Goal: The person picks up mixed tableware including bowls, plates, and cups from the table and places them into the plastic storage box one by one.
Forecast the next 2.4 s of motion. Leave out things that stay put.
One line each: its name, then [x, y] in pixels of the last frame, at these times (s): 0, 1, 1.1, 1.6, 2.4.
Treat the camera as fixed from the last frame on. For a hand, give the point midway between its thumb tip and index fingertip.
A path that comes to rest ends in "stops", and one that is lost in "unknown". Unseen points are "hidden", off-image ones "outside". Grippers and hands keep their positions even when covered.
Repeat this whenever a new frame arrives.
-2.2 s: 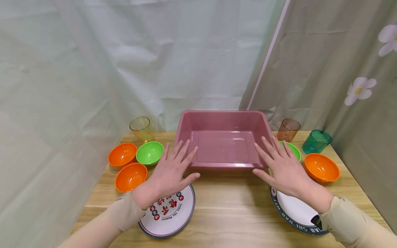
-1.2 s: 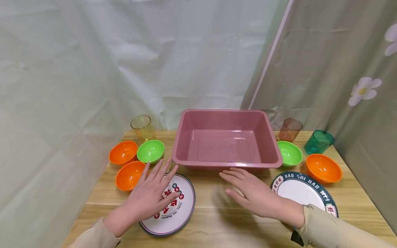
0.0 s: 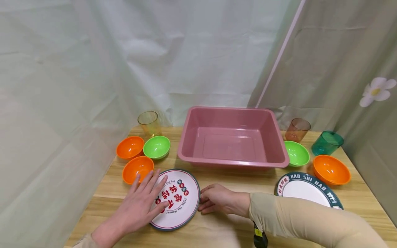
white plate with red characters: [172, 199] [174, 201] [174, 202] [172, 205] [200, 176]
left hand: [160, 191] [161, 188] [161, 188] [159, 185] [170, 165]
right hand: [191, 200] [188, 202] [186, 201] [184, 198] [217, 173]

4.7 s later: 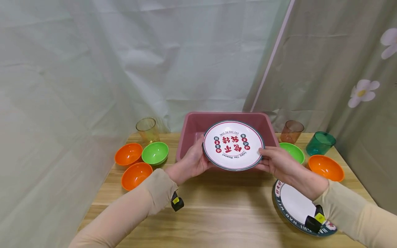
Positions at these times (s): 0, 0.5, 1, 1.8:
white plate with red characters: [233, 145] [232, 147] [231, 147] [226, 140]
left hand: [205, 135] [203, 136] [201, 137] [199, 128]
right hand: [250, 149] [247, 151] [246, 152] [258, 147]

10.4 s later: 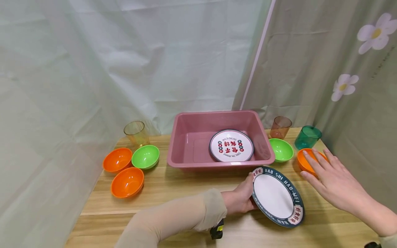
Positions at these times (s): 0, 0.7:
left hand: [252, 177] [244, 178]

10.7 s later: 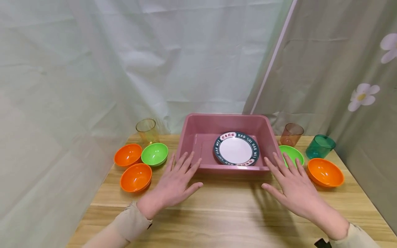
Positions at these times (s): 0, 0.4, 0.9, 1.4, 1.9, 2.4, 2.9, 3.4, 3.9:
left hand: [195, 172] [189, 170] [173, 167] [147, 168] [126, 170] [116, 174] [110, 175] [114, 178] [117, 177]
right hand: [257, 173] [250, 172] [228, 171] [196, 178] [164, 189] [144, 194] [143, 195] [145, 196] [147, 195]

